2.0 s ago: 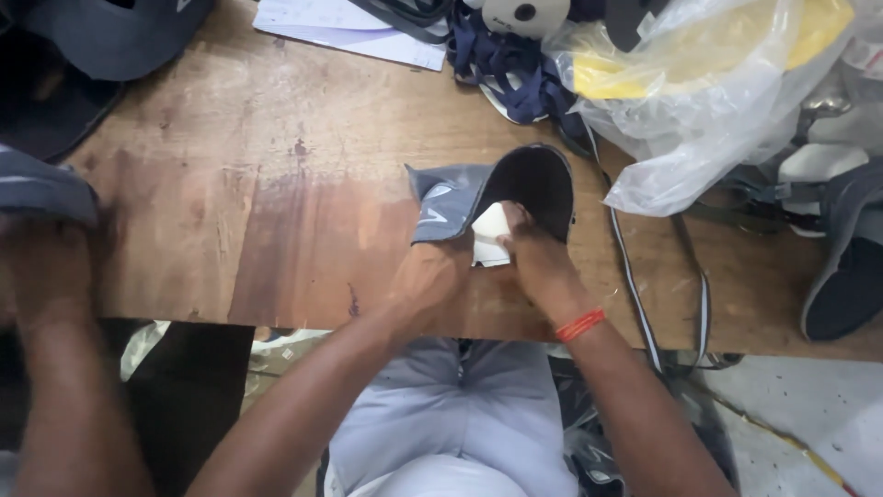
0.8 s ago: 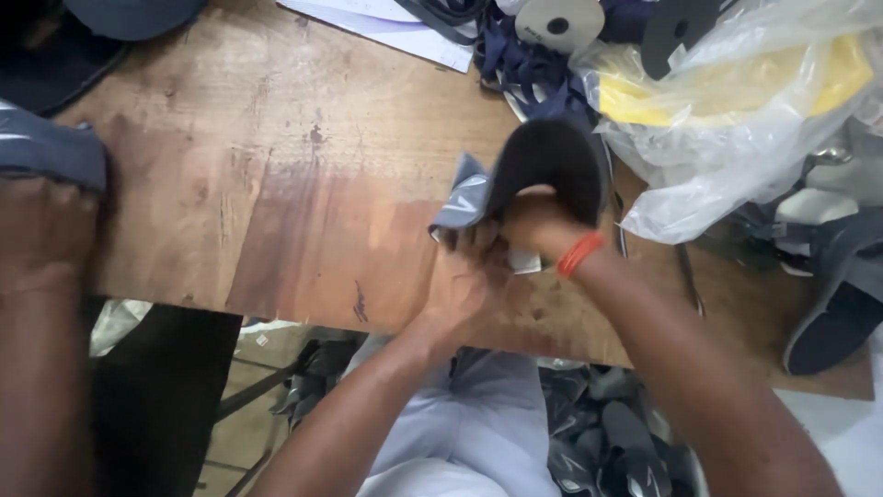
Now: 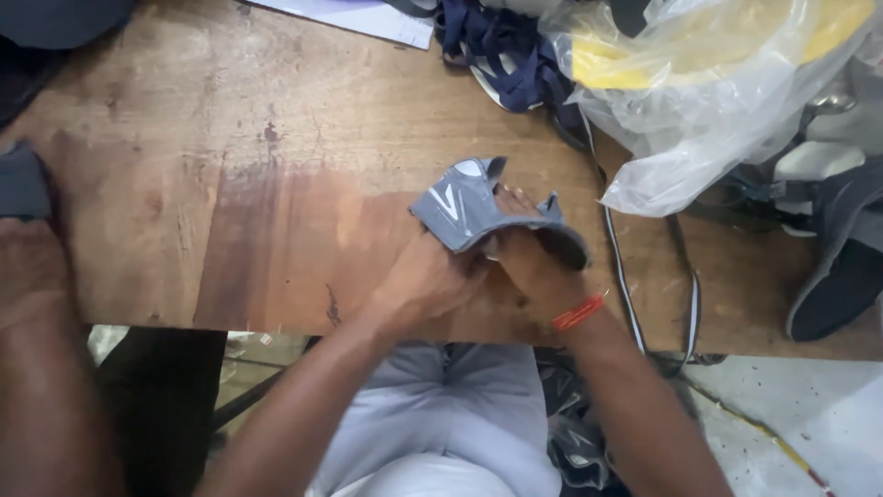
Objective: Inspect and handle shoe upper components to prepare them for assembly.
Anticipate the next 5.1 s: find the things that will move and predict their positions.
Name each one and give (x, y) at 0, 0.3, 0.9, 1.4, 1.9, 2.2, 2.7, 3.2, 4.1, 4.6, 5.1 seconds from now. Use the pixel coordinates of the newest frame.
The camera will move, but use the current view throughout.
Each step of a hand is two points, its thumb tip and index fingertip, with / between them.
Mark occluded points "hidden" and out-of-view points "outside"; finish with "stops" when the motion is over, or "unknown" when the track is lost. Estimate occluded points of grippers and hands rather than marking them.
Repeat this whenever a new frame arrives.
grey shoe upper with white logo: (490, 210) (500, 206) (473, 166) (474, 204) (490, 187) (477, 236) (487, 215) (487, 212) (415, 197) (416, 216) (453, 197)
left hand: (486, 259)/(495, 219) (488, 254)/(497, 209) (474, 214)/(479, 208) (455, 261)/(467, 229) (481, 219)/(479, 209) (465, 257)/(482, 229) (459, 286)/(463, 267) (458, 282)/(467, 247) (422, 230)/(426, 219) (444, 241)/(445, 194) (479, 196)/(479, 172)
right hand: (500, 223)/(494, 194) (498, 238)/(490, 230) (499, 260)/(477, 229) (484, 264)/(478, 239) (495, 245)/(489, 224) (494, 269)/(484, 218) (500, 242)/(500, 226) (518, 249)/(517, 236) (458, 240)/(457, 220) (456, 249)/(458, 233) (499, 233)/(496, 213)

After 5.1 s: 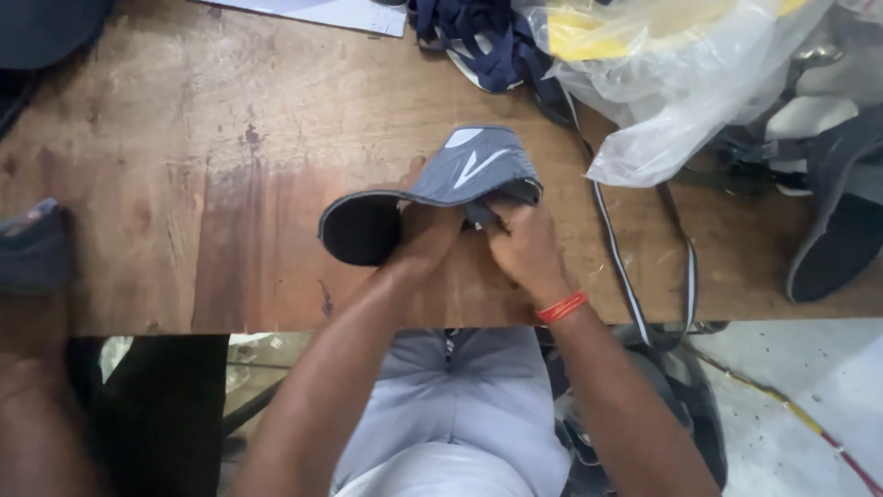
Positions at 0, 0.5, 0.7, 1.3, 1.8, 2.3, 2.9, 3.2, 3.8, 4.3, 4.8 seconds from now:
grey shoe upper with white logo: (435, 186) (425, 186) (437, 189) (428, 198) (434, 198) (465, 217) (471, 211) (479, 210) (419, 201) (472, 192) (494, 204)
left hand: (461, 184)/(460, 159) (451, 174)/(447, 160) (450, 176)/(449, 155) (434, 226)/(440, 193) (439, 228)/(443, 203) (461, 263)/(465, 239) (482, 270)/(483, 249) (502, 282)/(496, 254) (482, 243)/(472, 203) (432, 226)/(435, 208) (444, 215)/(445, 205)
right hand: (483, 220)/(479, 200) (472, 214)/(471, 197) (469, 226)/(468, 210) (446, 282)/(459, 223) (451, 264)/(457, 221) (484, 240)/(474, 221) (479, 229)/(477, 205) (487, 219)/(496, 193) (499, 182)/(482, 158) (441, 239)/(414, 205) (459, 207)/(464, 186)

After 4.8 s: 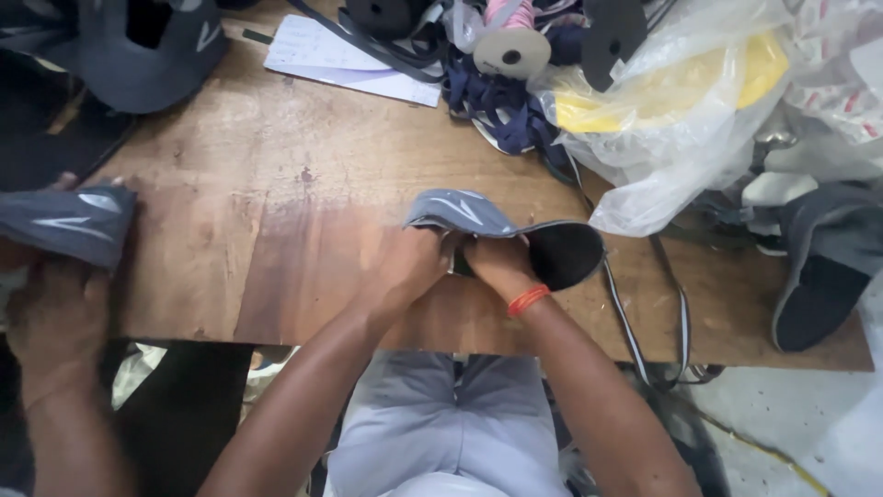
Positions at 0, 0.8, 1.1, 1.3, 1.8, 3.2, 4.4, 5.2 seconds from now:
grey shoe upper with white logo: (497, 232) (492, 243) (479, 221) (483, 227) (490, 226) (516, 233) (516, 236) (525, 229)
left hand: (453, 236)/(454, 229) (458, 233)/(469, 210) (451, 241)/(462, 223) (444, 246)/(455, 229) (434, 258)/(437, 252) (460, 271)/(462, 264) (490, 299)/(492, 246) (502, 334)/(495, 268)
right hand: (465, 234)/(471, 217) (484, 263)/(475, 234) (478, 244)/(462, 205) (479, 246)/(467, 208) (482, 231)/(481, 209) (505, 245)/(493, 222) (517, 284)/(509, 268) (503, 257)/(493, 241)

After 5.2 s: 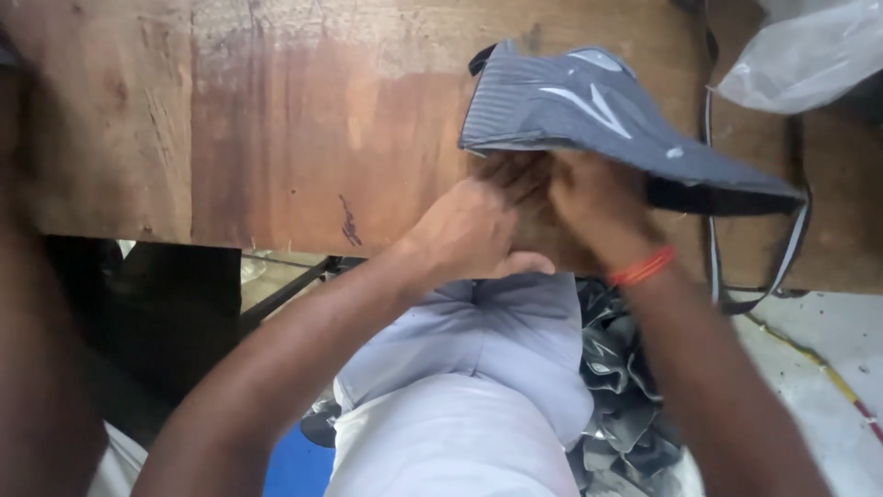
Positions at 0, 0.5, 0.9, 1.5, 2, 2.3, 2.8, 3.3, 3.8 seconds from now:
grey shoe upper with white logo: (600, 124) (588, 119) (597, 114) (609, 115) (559, 123) (572, 116) (585, 133) (536, 116) (611, 117)
left hand: (551, 271)/(550, 181) (562, 258)/(543, 184) (564, 257)/(549, 174) (566, 262)/(561, 175) (555, 254)/(552, 181) (569, 258)/(553, 203) (562, 129)/(575, 81) (475, 150)/(477, 156) (535, 145)/(529, 125)
right hand: (560, 163)/(548, 139) (527, 161)/(518, 136) (552, 150)/(539, 127) (561, 157)/(556, 109) (506, 161)/(491, 127) (523, 150)/(505, 120) (485, 187)/(478, 151) (498, 202)/(524, 134) (439, 258)/(455, 199)

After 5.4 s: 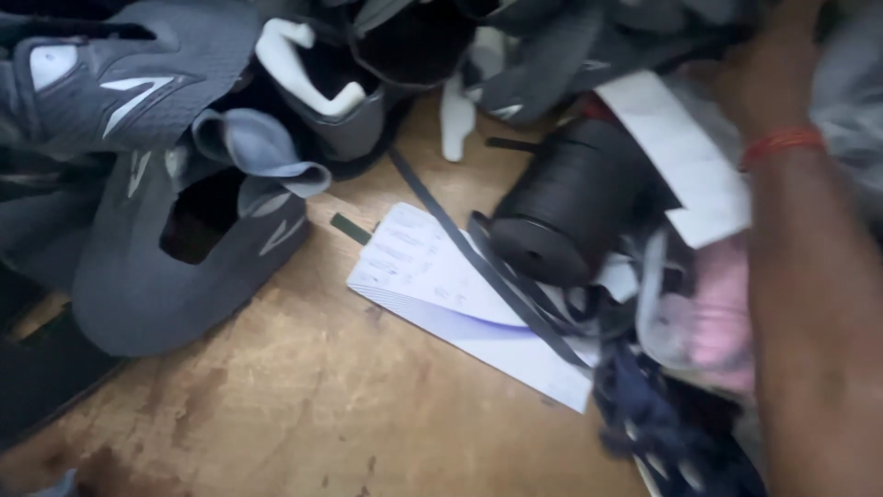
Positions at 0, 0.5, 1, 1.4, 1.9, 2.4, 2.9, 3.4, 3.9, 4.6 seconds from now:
grey shoe upper with white logo: hidden hidden (700, 282) outside outside outside outside outside outside outside
grey shoe upper with ribbed heel: hidden hidden (850, 478) outside stops
grey shoe upper with white logo: (607, 48) (629, 16) hidden outside stops
right hand: (694, 75)/outside (787, 7)/outside outside outside outside outside outside outside outside outside

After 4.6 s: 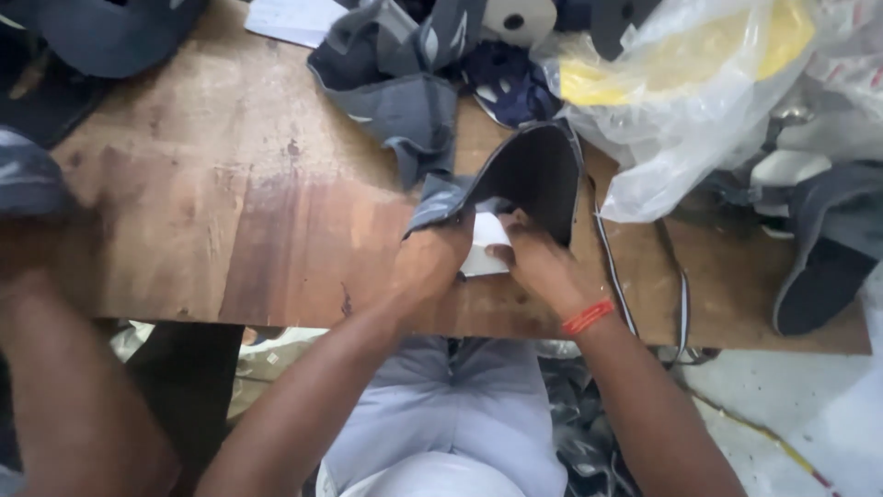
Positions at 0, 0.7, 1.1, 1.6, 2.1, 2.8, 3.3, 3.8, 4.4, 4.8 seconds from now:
grey shoe upper with white logo: (499, 186) (486, 194) (503, 178) (494, 197) (516, 234) (500, 239) (514, 235) (544, 223) (497, 207) (502, 191)
left hand: (462, 243)/(467, 222) (500, 271)/(480, 220) (488, 253)/(475, 213) (485, 255)/(476, 236) (495, 264)/(499, 238) (511, 261)/(507, 220) (515, 273)/(520, 229) (496, 256)/(505, 228) (469, 230)/(478, 219) (483, 225)/(487, 207)
right hand: (493, 250)/(498, 224) (464, 217)/(459, 205) (483, 188)/(478, 175) (486, 235)/(488, 225) (512, 256)/(505, 239) (508, 243)/(506, 211) (505, 254)/(503, 217) (504, 251)/(499, 225) (505, 245)/(512, 201) (501, 244)/(501, 209)

